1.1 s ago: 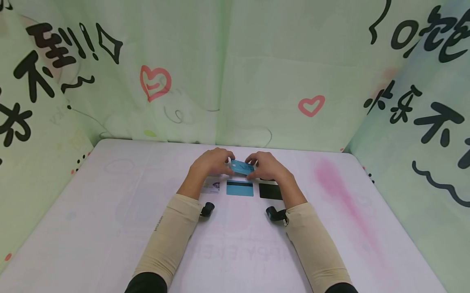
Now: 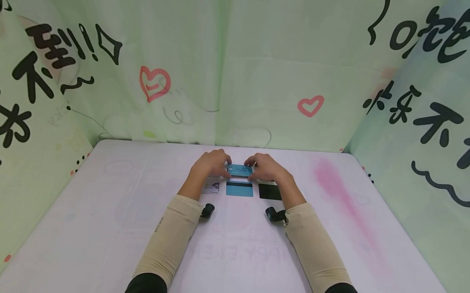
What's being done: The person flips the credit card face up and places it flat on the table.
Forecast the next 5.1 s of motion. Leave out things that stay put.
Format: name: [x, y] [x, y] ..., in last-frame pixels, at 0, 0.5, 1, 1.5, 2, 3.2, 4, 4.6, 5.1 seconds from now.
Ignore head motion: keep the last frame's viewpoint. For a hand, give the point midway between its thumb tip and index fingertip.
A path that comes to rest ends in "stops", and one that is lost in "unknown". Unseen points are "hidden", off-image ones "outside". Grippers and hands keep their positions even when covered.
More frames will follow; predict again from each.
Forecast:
left hand: [237, 170] [237, 171] [237, 171] [236, 171] [237, 170] [239, 176] [241, 181] [239, 184] [238, 186]
right hand: [252, 171] [252, 171] [252, 171] [252, 172] [252, 172] [253, 176] [251, 182] [252, 185] [253, 187]

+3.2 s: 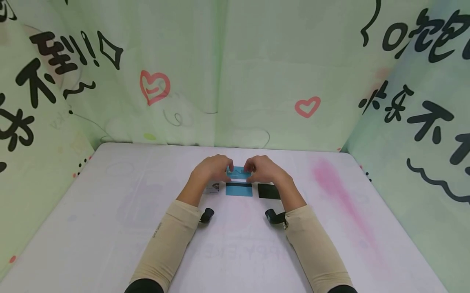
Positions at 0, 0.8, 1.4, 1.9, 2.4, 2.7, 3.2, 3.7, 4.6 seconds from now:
left hand: [238, 176] [240, 181] [239, 184] [238, 186] [237, 187] [237, 187] [238, 186] [238, 184] [237, 182]
right hand: [252, 176] [250, 182] [251, 184] [253, 187] [255, 188] [254, 188] [255, 188] [254, 186] [256, 182]

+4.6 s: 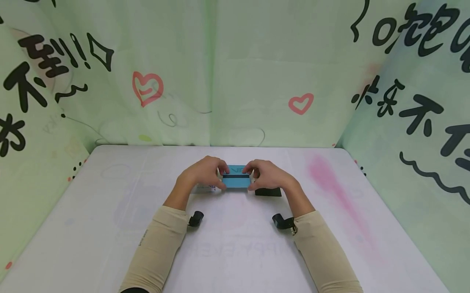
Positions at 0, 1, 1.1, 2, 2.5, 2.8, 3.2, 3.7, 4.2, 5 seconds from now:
blue VIP card: [236, 181] [239, 177] [240, 178] [246, 178] [249, 178] [250, 179] [251, 179] [248, 179] stops
right hand: [252, 180] [255, 176] [255, 176] [260, 174] [260, 174] [259, 172] [258, 172] [255, 175] [253, 176] [250, 180]

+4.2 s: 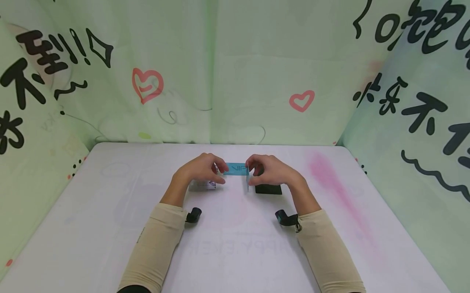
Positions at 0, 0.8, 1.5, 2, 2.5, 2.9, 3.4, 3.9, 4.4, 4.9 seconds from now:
blue VIP card: [248, 178] [246, 178] [245, 178] [245, 178] [243, 178] [242, 178] [240, 178] stops
right hand: [254, 174] [251, 178] [250, 180] stops

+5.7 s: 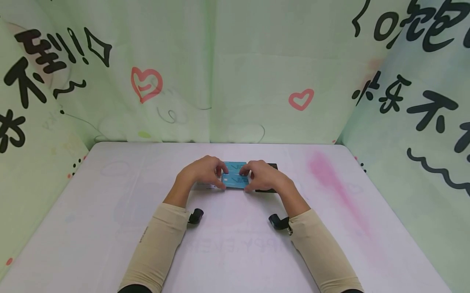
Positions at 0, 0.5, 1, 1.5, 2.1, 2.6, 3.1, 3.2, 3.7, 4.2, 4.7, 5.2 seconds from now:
left hand: [233, 180] [233, 182] [233, 182] [233, 182] [233, 183] [233, 182] [232, 181] [232, 181] [235, 180] [240, 177] [253, 171] [261, 167]
right hand: [247, 181] [249, 182] [249, 182] [249, 182] [249, 182] [250, 182] [252, 180] [253, 179] [256, 175] [262, 172] [272, 168] [276, 167]

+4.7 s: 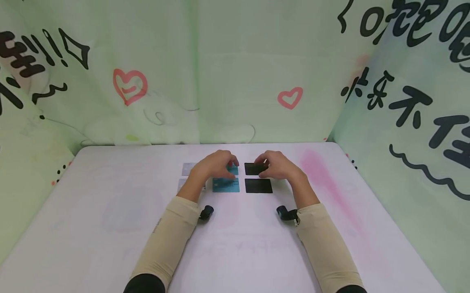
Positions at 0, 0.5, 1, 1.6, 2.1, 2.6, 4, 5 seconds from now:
left hand: [243, 171] [252, 167] [257, 167] [257, 169] [257, 169] [256, 169] [257, 167] [259, 166]
right hand: [263, 168] [267, 167] [270, 169] [272, 169] [271, 169] [270, 169] [272, 167] [274, 163]

